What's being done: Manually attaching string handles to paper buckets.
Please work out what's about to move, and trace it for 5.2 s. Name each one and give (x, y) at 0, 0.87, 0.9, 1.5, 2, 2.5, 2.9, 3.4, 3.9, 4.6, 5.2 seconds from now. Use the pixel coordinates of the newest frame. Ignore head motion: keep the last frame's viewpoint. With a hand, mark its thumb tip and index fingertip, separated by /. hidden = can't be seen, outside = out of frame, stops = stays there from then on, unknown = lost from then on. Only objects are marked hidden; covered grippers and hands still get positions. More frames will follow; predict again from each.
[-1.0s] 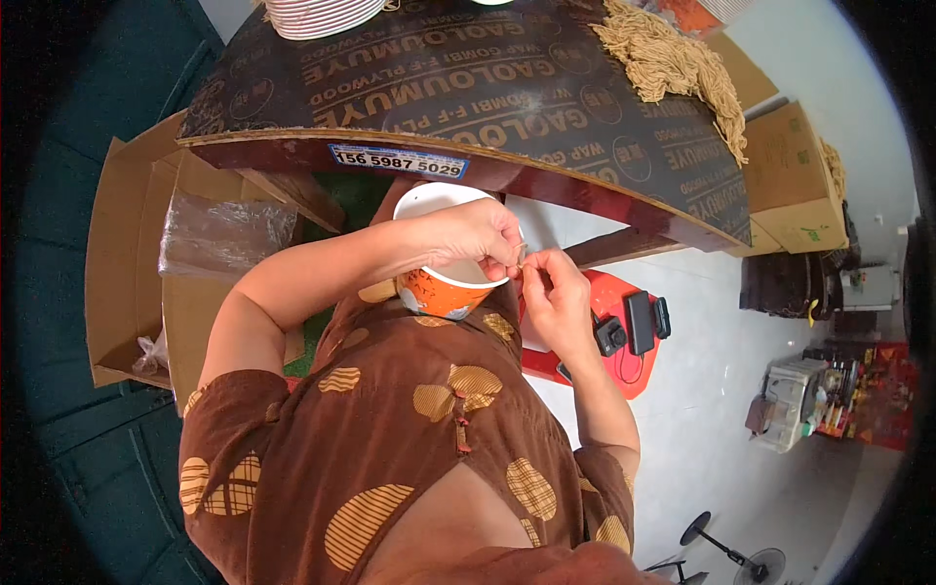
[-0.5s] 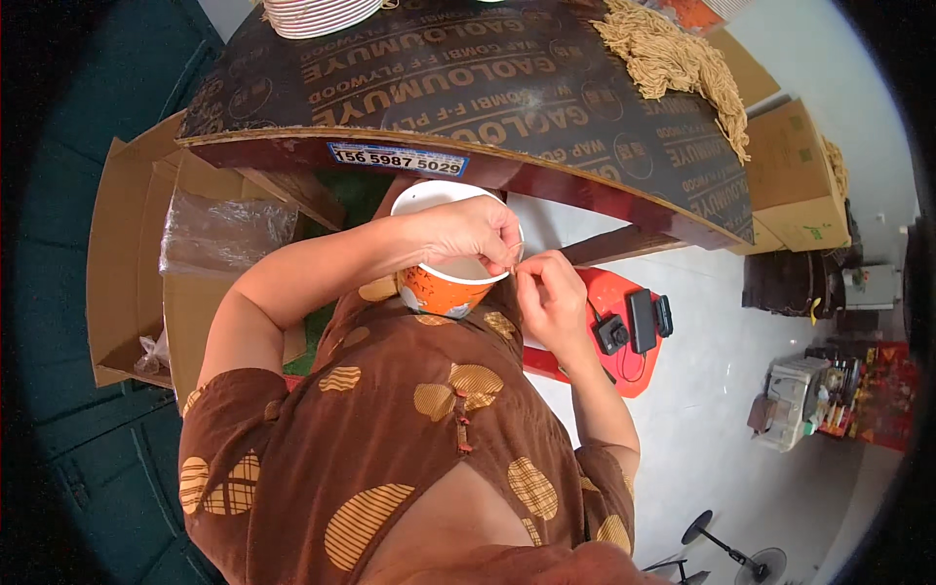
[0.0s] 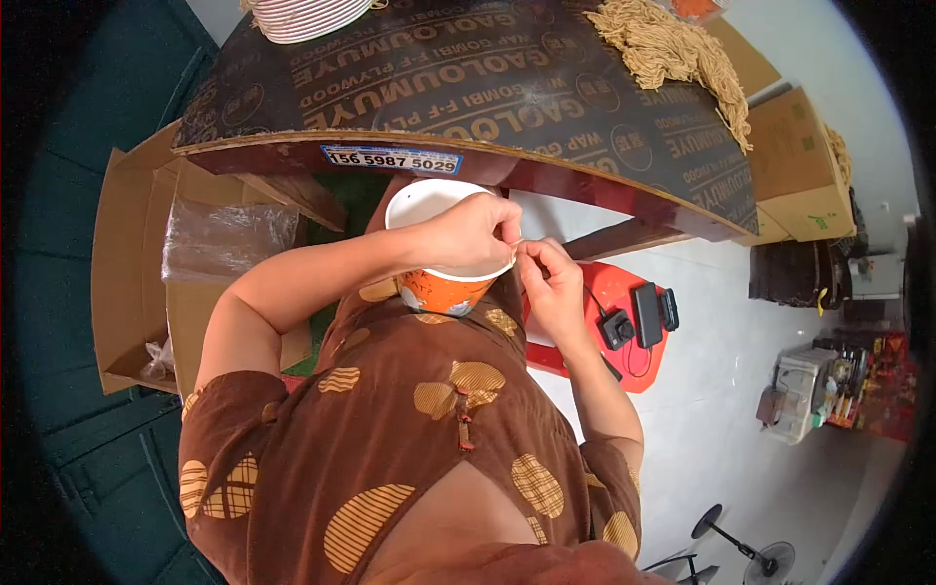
left hand: (507, 253)/(505, 246) (514, 251)/(508, 245) (515, 250)/(508, 244) (499, 247)/(489, 241) (507, 236)/(502, 236) (506, 237)/(501, 237) (508, 238)/(502, 235) (503, 238)/(495, 235) (494, 252)/(485, 246) (496, 246)/(490, 243) (497, 241)/(492, 240)
right hand: (521, 254)/(517, 248) (522, 258)/(518, 262) (522, 259)/(519, 263) (525, 281)/(530, 283) (524, 270)/(524, 266) (518, 274)/(520, 271) (516, 270)/(519, 266) (517, 265)/(518, 265) (519, 250)/(518, 255) (512, 250)/(512, 249) (512, 250)/(506, 253)

